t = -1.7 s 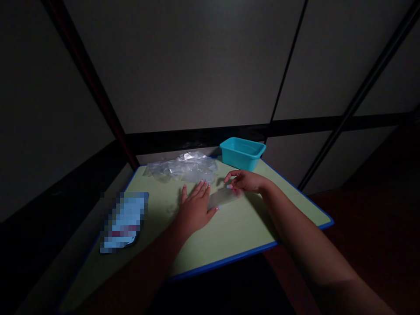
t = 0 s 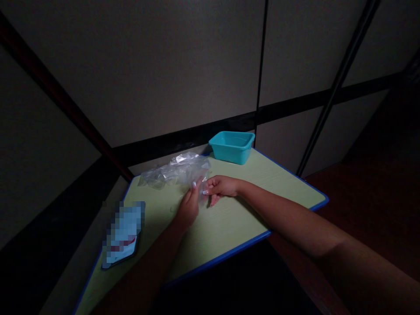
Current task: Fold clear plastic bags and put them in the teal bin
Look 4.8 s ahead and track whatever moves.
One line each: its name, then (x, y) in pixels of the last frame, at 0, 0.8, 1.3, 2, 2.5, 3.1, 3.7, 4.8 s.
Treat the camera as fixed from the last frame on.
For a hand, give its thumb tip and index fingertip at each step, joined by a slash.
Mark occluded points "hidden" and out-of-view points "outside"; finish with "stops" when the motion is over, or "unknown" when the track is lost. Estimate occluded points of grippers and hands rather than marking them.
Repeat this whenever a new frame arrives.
clear plastic bag folded into a strip: (200, 192) (196, 200) (197, 201) (197, 201) (201, 202) stops
left hand: (197, 182)/(205, 179) (186, 183)/(184, 188) (192, 183)/(192, 190) (189, 185)/(187, 194) (191, 192)/(188, 196) (191, 192)/(187, 196) (187, 187)/(184, 197) (185, 194)/(185, 196)
right hand: (204, 196)/(206, 195) (206, 198)/(211, 198) (209, 203)/(205, 198) (205, 203)/(204, 199) (208, 196)/(214, 197) (207, 199)/(211, 198) (208, 210)/(207, 196) (207, 207)/(202, 191)

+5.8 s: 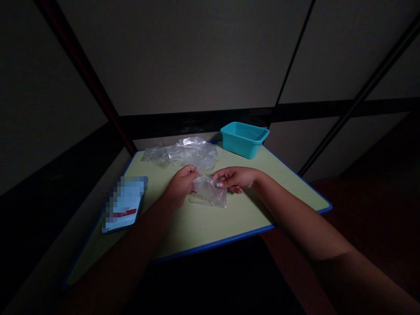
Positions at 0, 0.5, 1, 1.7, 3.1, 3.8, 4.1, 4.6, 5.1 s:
clear plastic bag folded into a strip: (208, 191) (209, 192) (210, 192) (210, 194) (212, 195) (217, 185) stops
left hand: (202, 171)/(199, 175) (203, 178)/(200, 179) (203, 178)/(200, 180) (201, 178)/(199, 182) (200, 181)/(199, 182) (213, 204)/(212, 189) (216, 206)/(214, 188) (213, 208)/(213, 191) (206, 176)/(204, 182)
right hand: (219, 187)/(214, 185) (219, 191)/(217, 189) (222, 192)/(213, 187) (222, 197)/(213, 189) (221, 196)/(223, 193) (224, 183)/(226, 181) (226, 182)/(223, 179) (232, 181)/(223, 182) (228, 188)/(224, 186)

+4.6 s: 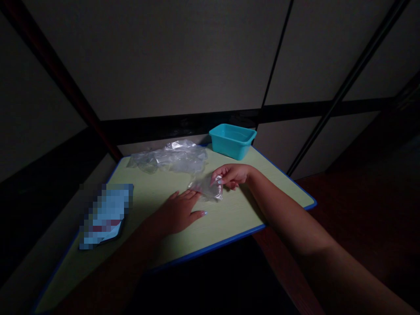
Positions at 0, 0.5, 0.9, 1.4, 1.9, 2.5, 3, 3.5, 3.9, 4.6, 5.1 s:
clear plastic bag folded into a strip: (207, 188) (206, 190) (207, 189) (204, 188) (205, 188) (204, 190) (206, 188) (206, 188) (207, 187) (210, 187) (220, 191)
left hand: (203, 212)/(203, 195) (195, 180)/(193, 187) (197, 180)/(193, 187) (190, 174)/(188, 183) (195, 179)/(195, 186) (192, 175)/(192, 191) (187, 172)/(190, 182) (194, 176)/(195, 180) (200, 178)/(197, 180) (191, 168)/(200, 173) (205, 182)/(205, 179)
right hand: (220, 184)/(213, 185) (217, 191)/(214, 189) (219, 193)/(218, 188) (220, 193)/(215, 187) (220, 194)/(203, 184) (219, 191)/(212, 187) (221, 189)/(211, 182) (223, 189)/(215, 182) (222, 190)/(211, 183) (225, 182)/(214, 175) (234, 145)/(225, 163)

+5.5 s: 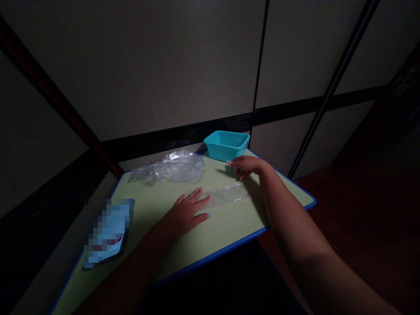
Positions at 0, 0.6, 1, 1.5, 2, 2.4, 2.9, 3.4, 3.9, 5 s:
clear plastic bag folded into a strip: (222, 196) (219, 195) (216, 197) (216, 196) (215, 194) (211, 192) (197, 192) (195, 192) stops
left hand: (208, 216)/(211, 196) (216, 214)/(215, 190) (215, 211)/(211, 190) (218, 212)/(212, 191) (219, 213)/(212, 190) (221, 215)/(213, 189) (221, 215)/(212, 197) (221, 215)/(213, 196) (222, 214)/(212, 199) (218, 210)/(209, 194)
right hand: (226, 163)/(230, 170) (227, 188)/(227, 180) (226, 190)/(225, 185) (221, 195)/(223, 189) (221, 187)/(216, 186) (216, 176)/(214, 182) (214, 188)/(201, 181) (205, 189)/(195, 183) (199, 188)/(190, 178) (203, 190)/(197, 185)

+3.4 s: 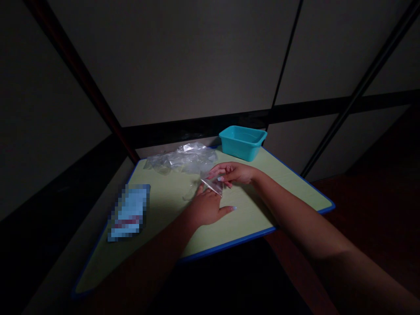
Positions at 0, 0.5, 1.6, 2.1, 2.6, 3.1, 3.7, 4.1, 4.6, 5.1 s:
left hand: (234, 208)/(225, 190) (235, 208)/(225, 192) (231, 203)/(222, 187) (227, 201)/(221, 183) (225, 201)/(223, 184) (203, 172)/(204, 182) (196, 177)/(194, 183) (194, 180)/(191, 184) (194, 183)/(190, 184) (195, 184)/(189, 182)
right hand: (221, 181)/(210, 175) (215, 180)/(205, 169) (218, 182)/(211, 177) (218, 182)/(211, 170) (219, 183)/(213, 177) (219, 189)/(212, 179) (216, 185)/(209, 177) (217, 187)/(209, 179) (215, 194)/(208, 181) (217, 198)/(208, 182)

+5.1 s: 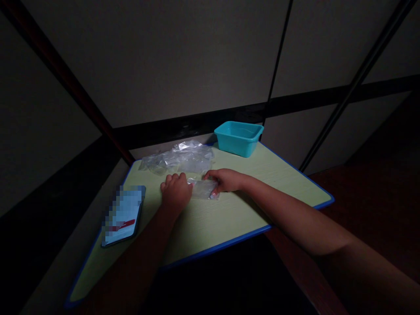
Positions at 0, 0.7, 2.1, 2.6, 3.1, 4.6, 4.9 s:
left hand: (191, 183)/(185, 181) (209, 192)/(206, 177) (218, 199)/(206, 175) (201, 184)/(193, 167) unknown
right hand: (214, 196)/(204, 180) (216, 200)/(206, 179) (211, 189)/(207, 172) (214, 181)/(212, 165) (215, 188)/(221, 179) (206, 188)/(201, 182) (207, 179)/(205, 172)

